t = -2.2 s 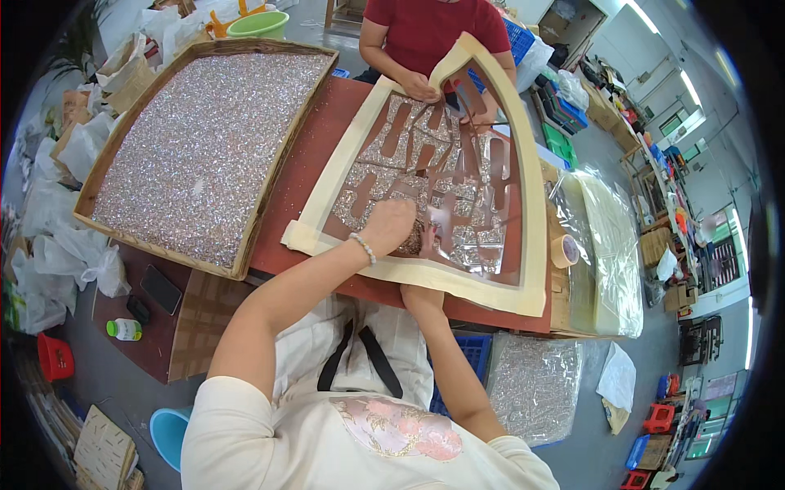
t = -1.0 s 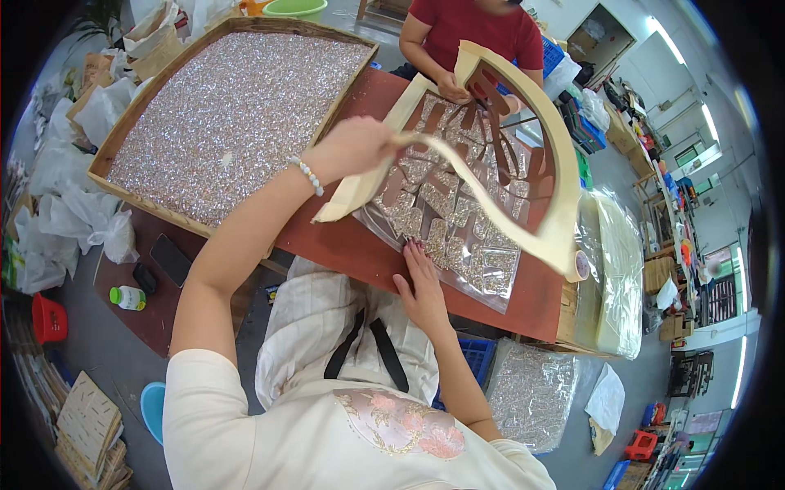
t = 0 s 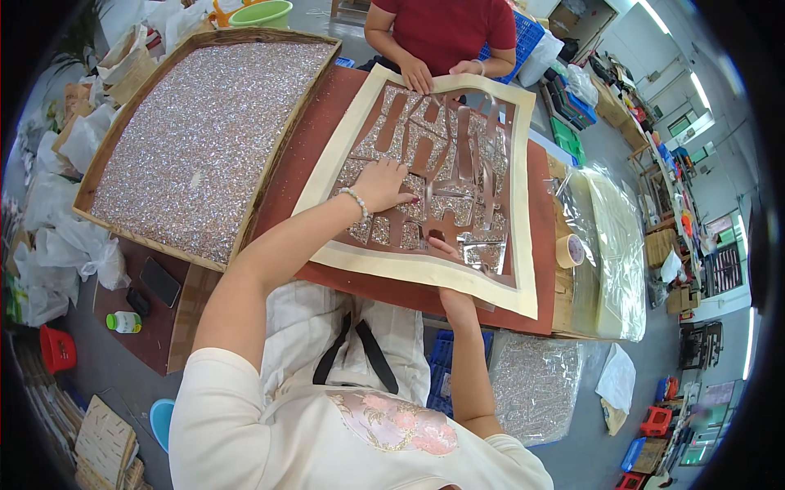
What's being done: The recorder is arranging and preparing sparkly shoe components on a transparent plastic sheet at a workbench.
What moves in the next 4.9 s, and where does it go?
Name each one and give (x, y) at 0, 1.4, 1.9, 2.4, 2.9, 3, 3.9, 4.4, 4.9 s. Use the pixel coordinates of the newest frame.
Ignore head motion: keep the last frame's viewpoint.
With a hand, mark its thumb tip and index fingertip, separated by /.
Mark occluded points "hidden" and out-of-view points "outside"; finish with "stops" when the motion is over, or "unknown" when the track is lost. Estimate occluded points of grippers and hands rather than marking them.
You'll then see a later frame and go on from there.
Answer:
brown cut-out stencil with cream tape border: (427, 178) (416, 172) (394, 144) (412, 177) (415, 176) (417, 169) (423, 187) (410, 182) (413, 177)
left hand: (412, 197)/(399, 172) (375, 263)/(363, 235) (326, 137)/(319, 138) (366, 210)/(352, 191) (365, 203)/(353, 189) (364, 191)/(354, 181) (356, 208)/(350, 208) (350, 192)/(337, 183) (315, 244)/(325, 220)
right hand: (434, 258)/(430, 241) (399, 228)/(410, 201) (367, 254)/(380, 226) (426, 230)/(426, 208) (428, 219)/(424, 199) (410, 223)/(412, 207) (352, 255)/(360, 224) (357, 252)/(361, 231) (348, 256)/(359, 234)

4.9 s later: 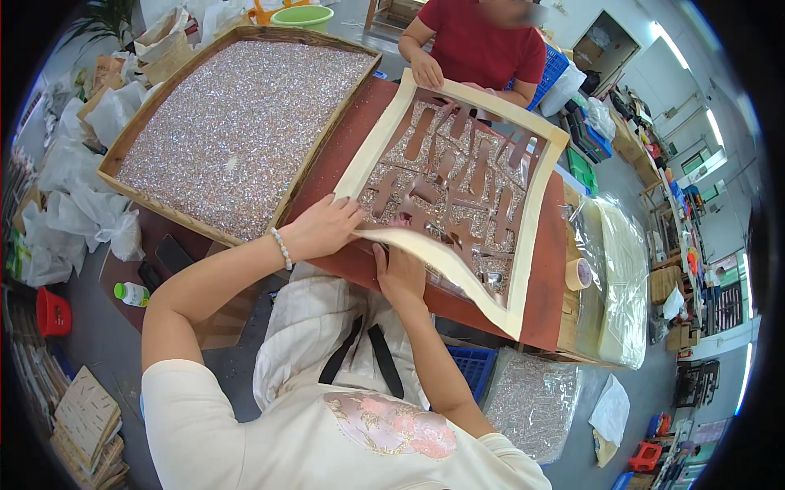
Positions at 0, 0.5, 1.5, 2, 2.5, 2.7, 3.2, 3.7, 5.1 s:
brown cut-out stencil with cream tape border: (451, 184) (466, 125) (464, 170) (494, 118) (456, 123) (457, 122) (459, 126) (465, 110) (522, 146)
left hand: (352, 234)/(365, 213) (377, 77)/(374, 72) (392, 234)/(402, 231) (369, 211)/(372, 192) (392, 137)/(375, 136) (393, 132)/(386, 134) (389, 123)/(384, 121) (380, 131)/(373, 130) (371, 147)/(364, 149)
right hand: (380, 250)/(392, 232) (392, 251)/(401, 230) (383, 150)/(379, 135) (471, 63)/(467, 66) (425, 105)/(418, 108) (406, 130)/(408, 125) (398, 124)/(399, 118) (407, 99)/(410, 100) (522, 102)/(524, 100)

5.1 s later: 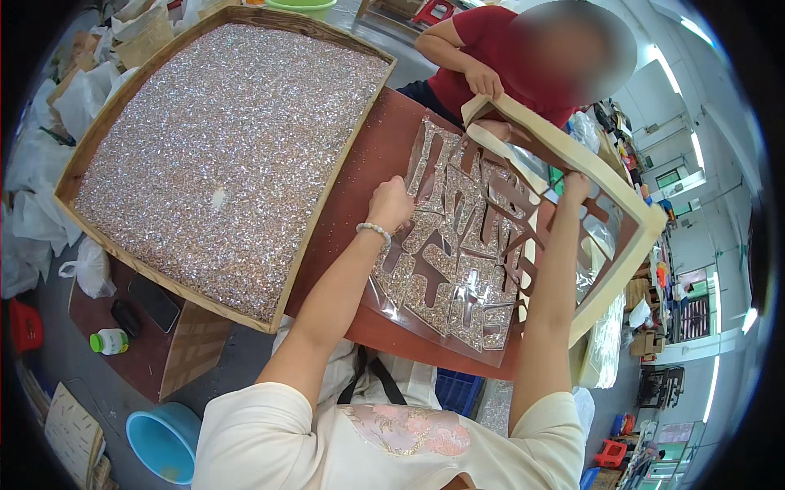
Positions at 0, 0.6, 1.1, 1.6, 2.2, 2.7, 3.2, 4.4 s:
brown cut-out stencil with cream tape border: (558, 208) (578, 225) (580, 235) (591, 246) (614, 199) (303, 15) (255, 92) (295, 107)
left hand: (413, 199)/(401, 197) (366, 140)/(373, 141) (447, 243)/(443, 213) (467, 290)/(478, 237) (592, 397)/(619, 354) (287, 83)/(231, 25) (177, 166)/(190, 160) (339, 257)/(327, 253)
right hand: (568, 164)/(568, 159) (601, 171)/(607, 162) (623, 172)/(627, 169) (655, 186)/(652, 175) (688, 195)/(690, 171) (157, 322)/(149, 262) (520, 353)/(519, 347) (544, 343)/(546, 343)

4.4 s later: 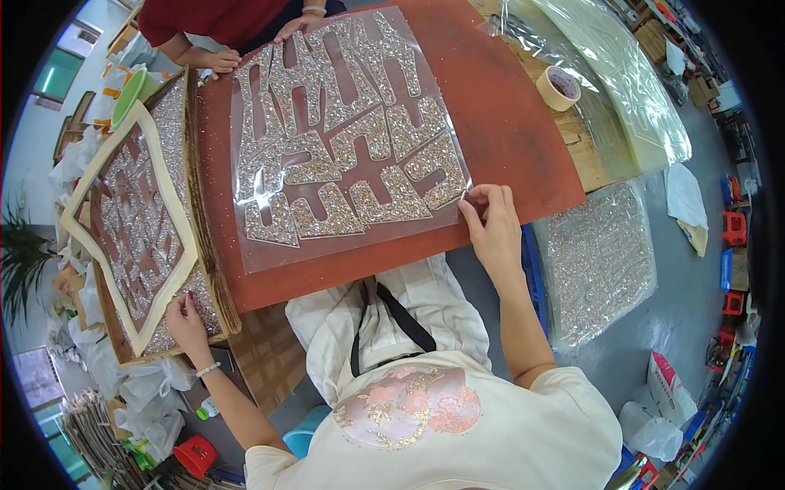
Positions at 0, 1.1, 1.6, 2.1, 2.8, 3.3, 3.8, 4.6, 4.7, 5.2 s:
left hand: (190, 296)/(187, 297) (318, 214)/(316, 209) (485, 196)/(485, 190) (483, 193)/(485, 185) (470, 201)/(475, 184) (458, 207)/(460, 190) (453, 210)/(457, 196) (203, 304)/(197, 305) (205, 302)/(200, 304) (200, 278)/(199, 279)
right hand: (467, 203)/(476, 199) (520, 188)/(519, 183) (520, 195)/(519, 190) (501, 205)/(501, 189) (493, 221)/(485, 194) (487, 223)/(474, 198) (483, 226)/(477, 199) (470, 232)/(452, 210) (471, 227)/(456, 208) (477, 214)/(470, 190)

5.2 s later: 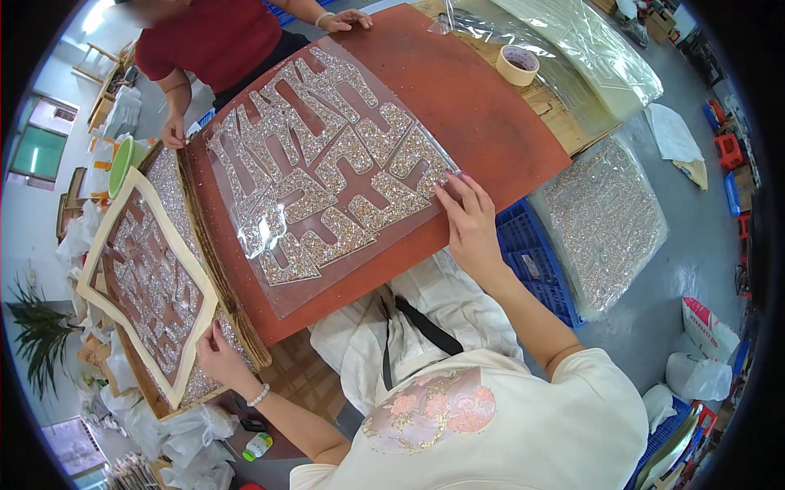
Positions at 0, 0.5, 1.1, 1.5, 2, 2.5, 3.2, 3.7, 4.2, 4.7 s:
left hand: (215, 325)/(214, 327) (385, 142)/(381, 139) (418, 114)/(415, 111) (408, 118)/(409, 115) (224, 258)/(221, 257) (211, 359)/(209, 361) (407, 131)/(403, 129) (412, 131)/(413, 120) (394, 157)/(399, 142) (211, 297)/(210, 294)
right hand: (455, 212)/(441, 191) (452, 157)/(446, 145) (440, 132)/(433, 110) (438, 138)/(428, 113) (421, 140)/(414, 120) (463, 123)/(448, 113) (438, 127)/(433, 121) (436, 132)/(431, 117) (422, 150)/(417, 131) (419, 153)/(414, 146)

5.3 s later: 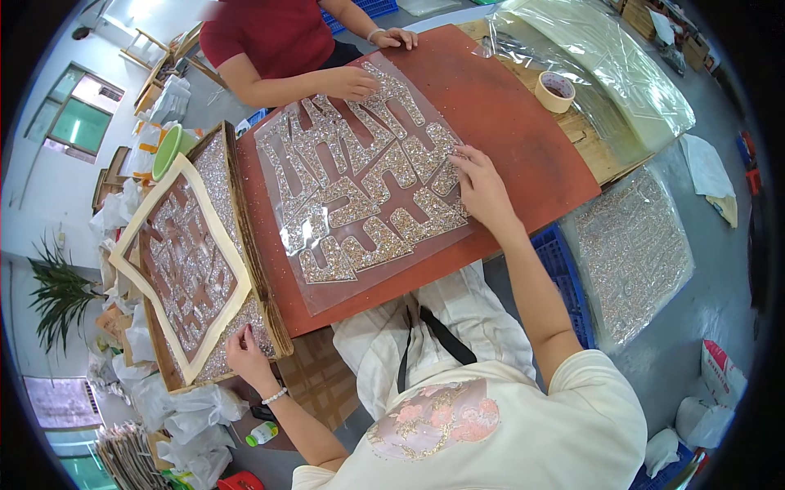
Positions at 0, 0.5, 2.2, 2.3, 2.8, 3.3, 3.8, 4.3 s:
left hand: (248, 328)/(246, 326) (410, 172)/(410, 165) (230, 294)/(228, 295) (231, 304)/(228, 306) (222, 319)/(221, 320) (371, 188)/(369, 184) (408, 175)/(402, 171) (398, 180)/(395, 175)
right hand: (461, 170)/(451, 156) (467, 181)/(458, 153) (435, 178)/(418, 158) (434, 176)/(419, 157) (429, 180)/(410, 167) (429, 188)/(423, 163) (443, 168)/(438, 149) (426, 192)/(414, 172)

